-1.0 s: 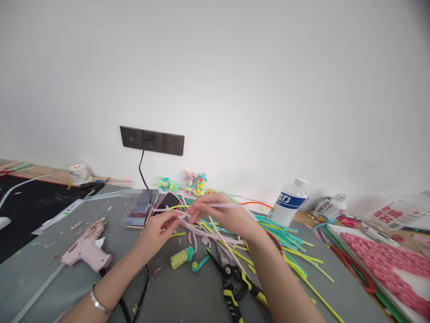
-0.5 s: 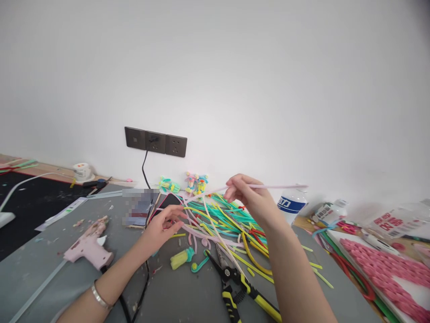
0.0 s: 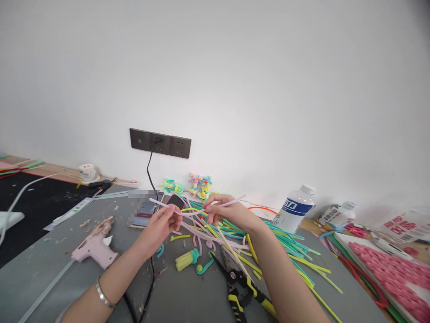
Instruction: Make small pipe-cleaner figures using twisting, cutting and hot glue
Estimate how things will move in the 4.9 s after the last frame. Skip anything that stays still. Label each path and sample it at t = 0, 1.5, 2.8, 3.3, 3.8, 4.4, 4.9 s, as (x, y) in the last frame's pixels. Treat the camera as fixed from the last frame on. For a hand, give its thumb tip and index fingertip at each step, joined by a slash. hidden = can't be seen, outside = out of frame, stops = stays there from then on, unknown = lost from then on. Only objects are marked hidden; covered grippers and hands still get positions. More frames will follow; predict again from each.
pale pink pipe cleaner: (196, 213) (185, 225) (186, 221) (188, 225) (189, 225) (194, 227) (196, 228)
left hand: (177, 205)/(179, 216) (187, 218)/(181, 227) (179, 210)/(182, 215) (181, 214)/(182, 218) (181, 212)/(185, 215) (188, 222)/(184, 225) (190, 230)/(189, 227)
right hand: (206, 207)/(206, 211) (180, 228)/(178, 243) (184, 218)/(189, 234) (185, 222)/(198, 235) (190, 223)/(202, 234) (201, 226)/(208, 237) (202, 227)/(209, 239)

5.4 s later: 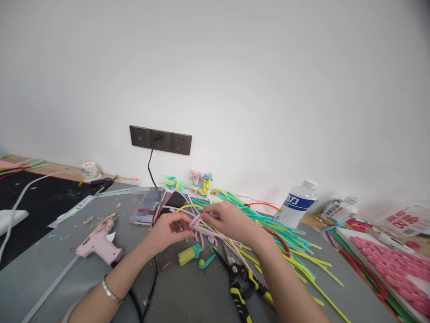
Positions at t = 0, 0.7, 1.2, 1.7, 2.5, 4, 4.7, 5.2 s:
pale pink pipe cleaner: (198, 221) (198, 219) (207, 208) (207, 204) (203, 202) (187, 194) (200, 203) (200, 201)
left hand: (195, 232)/(193, 230) (194, 223)/(194, 231) (189, 216)/(186, 226) (184, 214)/(180, 227) (181, 219)/(178, 234) (173, 204)/(171, 213) (181, 212)/(176, 220) (181, 211)/(177, 219)
right hand: (203, 215)/(216, 226) (204, 219)/(215, 230) (218, 207)/(219, 212) (229, 186)/(229, 195) (224, 181)/(223, 179) (254, 222)/(251, 217) (274, 241)/(268, 239) (263, 208)/(261, 210)

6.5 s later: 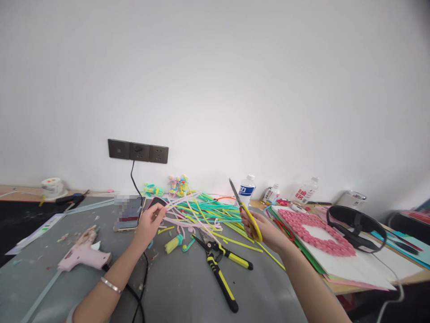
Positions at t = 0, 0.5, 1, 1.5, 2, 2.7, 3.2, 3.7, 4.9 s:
pale pink pipe cleaner: (182, 199) (181, 199) (183, 200) (186, 202) (187, 203) (187, 204) (188, 204) (184, 202) (188, 211)
scissors with red and yellow handles: (245, 212) (222, 228) (219, 226) (221, 227) (221, 227) (223, 225) (223, 225) (231, 218) (230, 219)
right hand: (240, 212)/(242, 219) (225, 214)/(217, 239) (220, 211)/(214, 236) (219, 211)/(216, 236) (225, 209)/(214, 236) (223, 207)/(217, 235) (221, 207)/(216, 236) (231, 204)/(224, 224) (200, 210)/(203, 212)

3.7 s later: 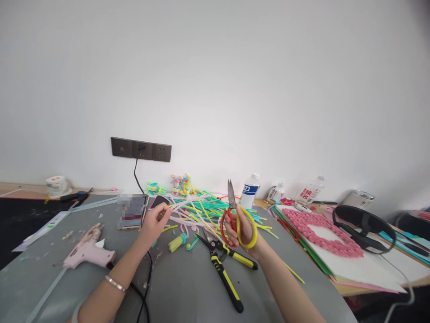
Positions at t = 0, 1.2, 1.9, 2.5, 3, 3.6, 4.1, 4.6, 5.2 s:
pale pink pipe cleaner: (187, 201) (191, 209) (196, 207) (190, 221) (189, 224) (192, 227) (191, 221) (183, 247) (189, 253)
left hand: (172, 209)/(167, 218) (175, 211)/(174, 219) (174, 211)/(173, 218) (181, 218)/(185, 218) (183, 224)/(180, 237) (186, 226)/(177, 239) (186, 223)/(182, 239) (189, 226)/(190, 230) (190, 232)/(188, 236)
right hand: (236, 203)/(228, 223) (204, 209)/(207, 211) (221, 202)/(221, 203) (193, 220)/(199, 223) (189, 223)/(194, 225) (196, 226)/(198, 229) (196, 220)/(198, 219) (195, 220)/(195, 225) (194, 224)/(195, 229)

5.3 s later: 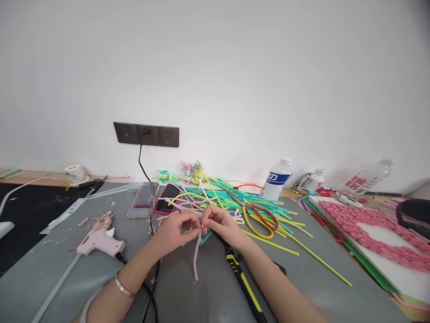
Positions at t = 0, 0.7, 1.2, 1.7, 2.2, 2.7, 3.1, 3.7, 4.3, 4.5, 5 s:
pale pink pipe cleaner: (196, 251) (195, 256) (197, 253) (190, 233) (189, 238) (194, 246) (199, 225) (195, 248) (190, 238) (190, 238) (205, 224)
left hand: (197, 228)/(197, 232) (201, 229)/(199, 234) (206, 236)/(206, 244) (179, 199)/(179, 214) (197, 217)/(198, 225) (201, 225)/(201, 232) (198, 222)/(199, 230) (201, 227)/(201, 233) stops
right hand: (203, 220)/(205, 225) (205, 217)/(207, 225) (212, 212)/(215, 222) (216, 208)/(215, 214) (207, 215)/(206, 220) (205, 217)/(205, 222) (203, 220)/(205, 224) (204, 221)/(206, 224) (203, 222)/(206, 225) (202, 223)/(205, 225) (219, 204)/(215, 211)

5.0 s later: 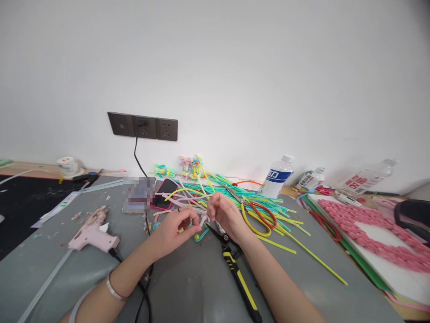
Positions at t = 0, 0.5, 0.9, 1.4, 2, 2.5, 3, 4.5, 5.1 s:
pale pink pipe cleaner: (202, 222) (206, 235) (217, 229) (214, 210) (217, 211) (213, 211) (215, 211) (213, 204) (213, 212)
left hand: (200, 225)/(196, 230) (196, 217)/(192, 221) (200, 221)/(196, 222) (191, 214)/(190, 218) (196, 218)/(195, 219) (193, 217)/(195, 220) (196, 221)/(196, 224) (199, 221)/(197, 228) (195, 215)/(196, 217)
right hand: (217, 201)/(213, 208) (197, 222)/(198, 234) (203, 219)/(215, 232) (203, 218)/(199, 212) (199, 214)/(199, 219) (201, 211)/(207, 220) (200, 213)/(204, 221) (204, 209)/(207, 215) (200, 214)/(203, 221)

